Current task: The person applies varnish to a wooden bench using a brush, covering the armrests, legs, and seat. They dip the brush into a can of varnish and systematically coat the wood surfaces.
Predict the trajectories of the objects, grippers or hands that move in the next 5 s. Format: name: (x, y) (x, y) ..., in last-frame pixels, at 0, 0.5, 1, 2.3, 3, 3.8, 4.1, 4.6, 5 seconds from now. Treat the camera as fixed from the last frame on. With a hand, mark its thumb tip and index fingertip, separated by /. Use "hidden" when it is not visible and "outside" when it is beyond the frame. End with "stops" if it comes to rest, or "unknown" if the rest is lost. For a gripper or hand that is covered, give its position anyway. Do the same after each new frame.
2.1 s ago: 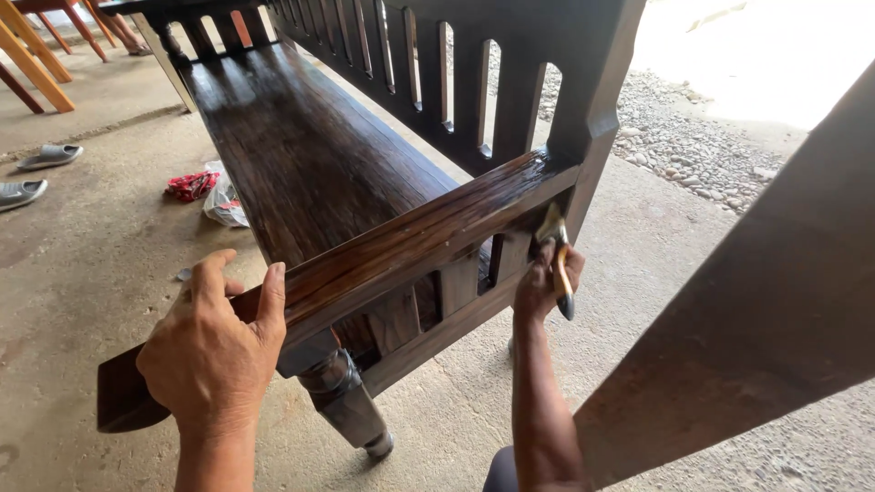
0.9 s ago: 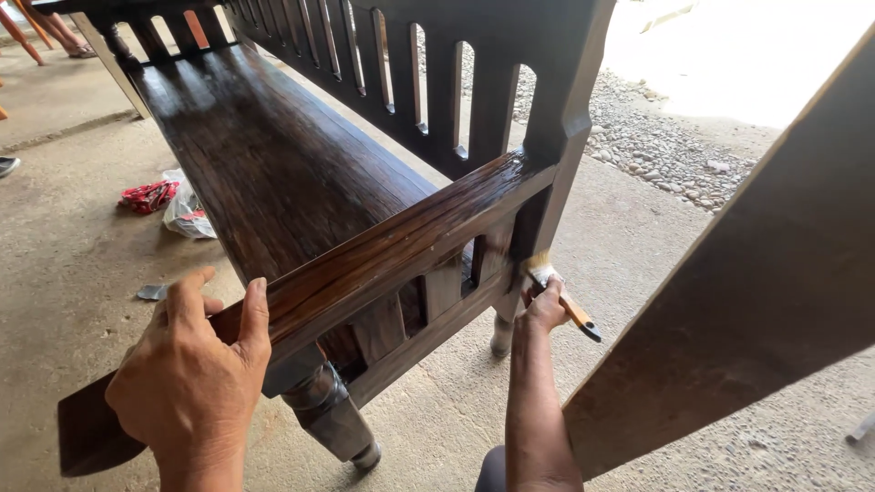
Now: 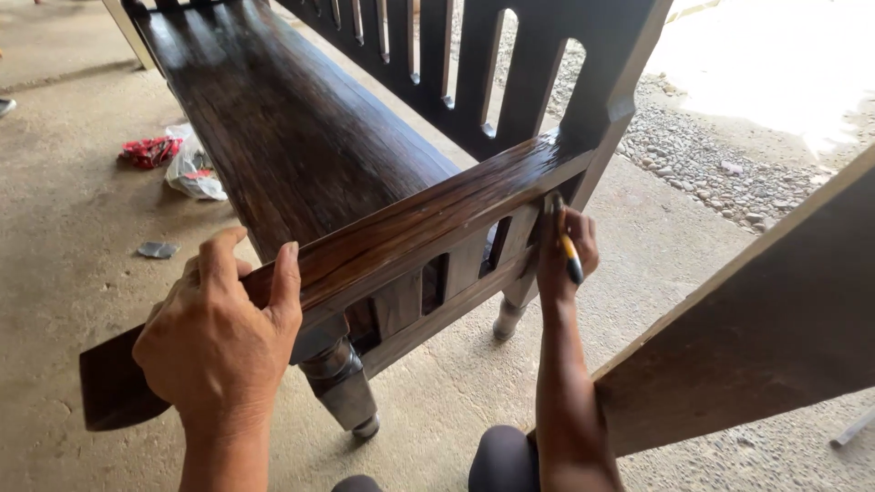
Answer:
yellow-handled paintbrush: (565, 241) (557, 244) (545, 233) (536, 239) (547, 269) (557, 238) (546, 284) (498, 270) (489, 266)
left hand: (286, 251)/(233, 244) (286, 256)/(232, 249) (290, 228)/(237, 219) (290, 234)/(244, 230) (285, 232)/(245, 239) (285, 234)/(242, 235) (286, 232)/(243, 233) (288, 236)/(259, 242) (301, 240)/(259, 228)
right hand: (550, 218)/(556, 225) (555, 221)/(555, 230) (540, 216)/(555, 218) (533, 233)/(542, 235) (545, 253)/(544, 258) (536, 236)/(545, 239) (532, 272)/(536, 274) (486, 270)/(496, 267) (480, 259)/(497, 258)

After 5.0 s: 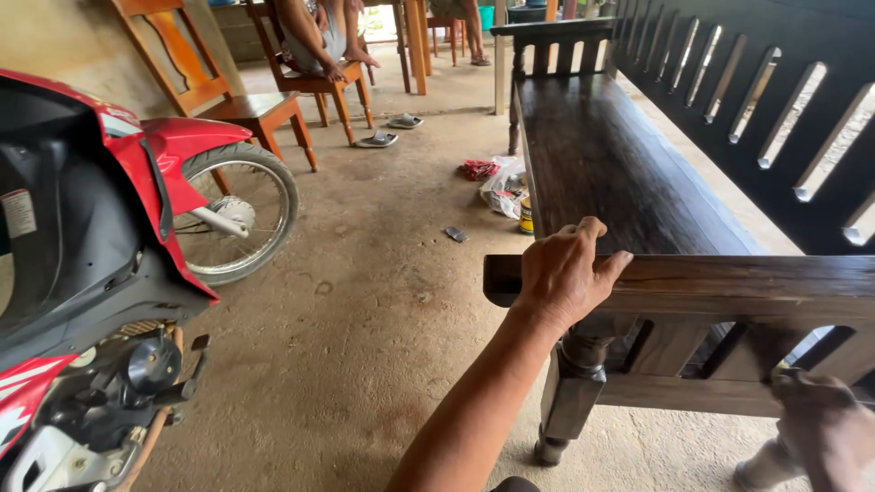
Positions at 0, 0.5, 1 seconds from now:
yellow-handled paintbrush: (790, 377) (808, 390) (746, 401)
left hand: (625, 248)/(595, 229) (601, 242)/(562, 198) (593, 239)/(544, 198)
right hand: (781, 363)/(807, 374) (824, 397)/(819, 401) (725, 397)/(731, 391)

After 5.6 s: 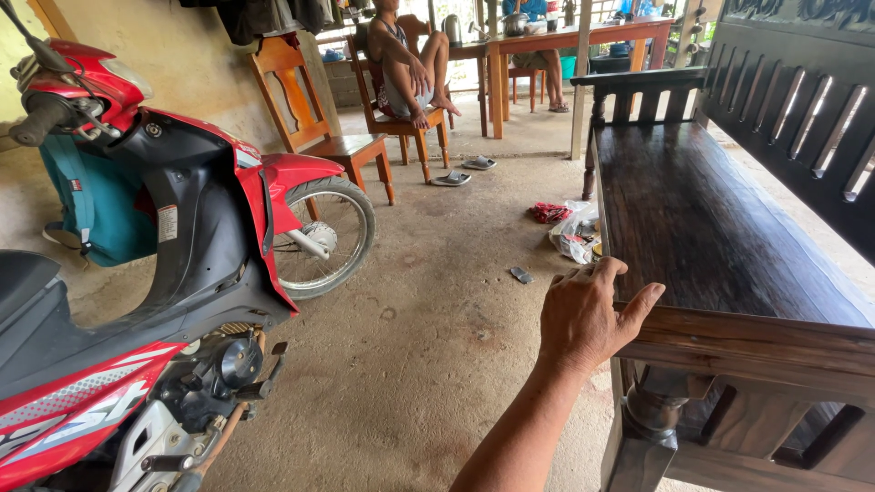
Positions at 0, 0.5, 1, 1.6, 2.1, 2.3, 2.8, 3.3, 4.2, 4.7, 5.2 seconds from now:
yellow-handled paintbrush: hidden hidden outside (699, 453) (706, 449) (694, 425) (741, 467) (746, 481) (831, 478) (821, 479) (774, 445)
left hand: (660, 286)/(621, 271) (659, 285)/(618, 270) (657, 290)/(620, 274) (647, 285)/(606, 272) (648, 286)/(607, 270) (648, 286)/(605, 272) (638, 285)/(599, 270) (641, 282)/(602, 270) (629, 280)/(591, 267) (629, 278)/(593, 265) (642, 281)/(604, 266)

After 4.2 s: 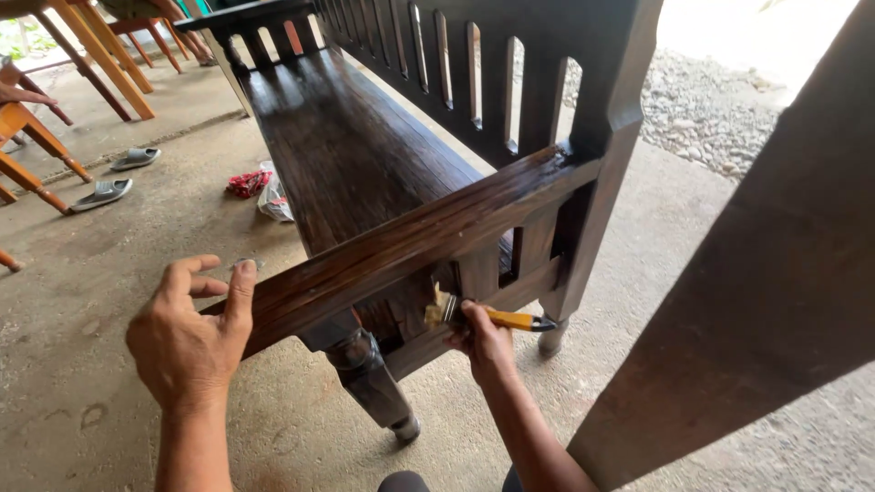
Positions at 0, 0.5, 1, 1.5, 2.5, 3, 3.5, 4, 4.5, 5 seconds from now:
yellow-handled paintbrush: (485, 316) (481, 321) (452, 316) (493, 328) (390, 338) (395, 330) (573, 230) (323, 403) (267, 390) (297, 375)
left hand: (250, 265)/(211, 268) (250, 262)/(212, 265) (258, 262)/(222, 261) (253, 264)/(219, 263) (356, 400)/(295, 371) (234, 409)/(174, 406) (85, 459)/(20, 473) outside outside outside
right hand: (468, 303)/(465, 309) (464, 310)/(464, 310) (456, 319)/(463, 305) (472, 323)/(479, 321) (367, 338)/(366, 323) (369, 317)/(377, 313) (551, 211)/(555, 214) (296, 400)/(294, 406) (279, 371)/(271, 382) (304, 357)/(302, 364)

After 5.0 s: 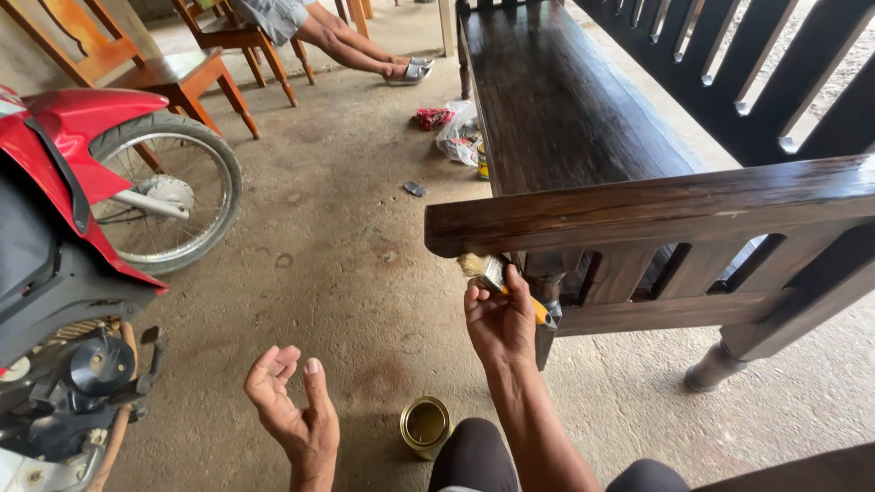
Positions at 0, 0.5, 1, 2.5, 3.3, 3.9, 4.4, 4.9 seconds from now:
yellow-handled paintbrush: (503, 283) (493, 276) (535, 296) (390, 291) (708, 134) (709, 268) (651, 407) (688, 340)
open yellow and green varnish can: (425, 426) (425, 426) (425, 426) (425, 426) (425, 426) (425, 426) (434, 406) (420, 419)
left hand: (315, 362)/(275, 346) (318, 363)/(281, 348) (319, 365)/(283, 350) (382, 469)/(362, 455) (415, 403)/(393, 386) (499, 337)/(469, 298) (456, 419)/(414, 374) (440, 425)/(415, 379)
right hand: (515, 270)/(509, 275) (500, 264)/(494, 263) (533, 277)/(524, 273) (416, 277)/(422, 276) (669, 176)/(672, 161) (684, 254)/(686, 242) (643, 389)/(638, 390) (704, 325)/(718, 320)

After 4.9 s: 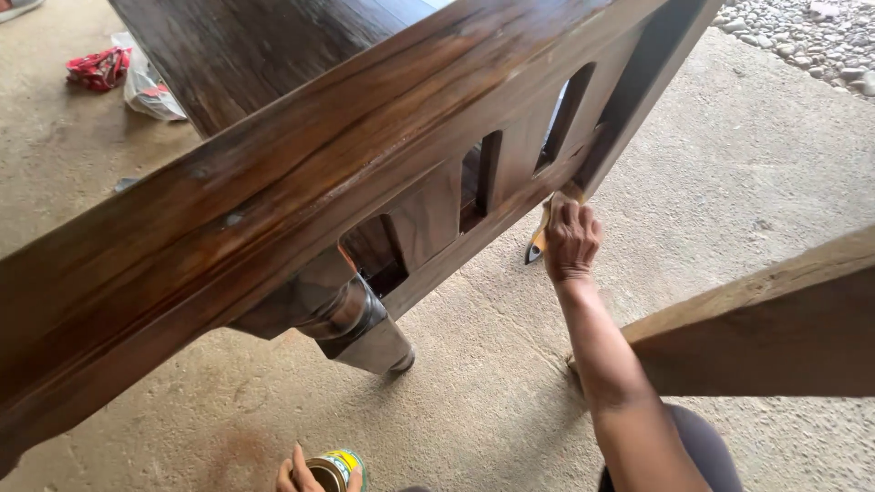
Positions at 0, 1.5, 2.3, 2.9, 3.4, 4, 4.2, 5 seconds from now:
yellow-handled paintbrush: (544, 228) (443, 302) (467, 267) (441, 309) (450, 337) (448, 351) (449, 374) (440, 323)
right hand: (551, 205)/(561, 194) (427, 300)/(421, 309) (426, 268)/(417, 279) (425, 305)/(421, 314) (434, 329)/(431, 336) (431, 342)/(432, 347) (435, 358)/(434, 366) (425, 330)/(435, 327)

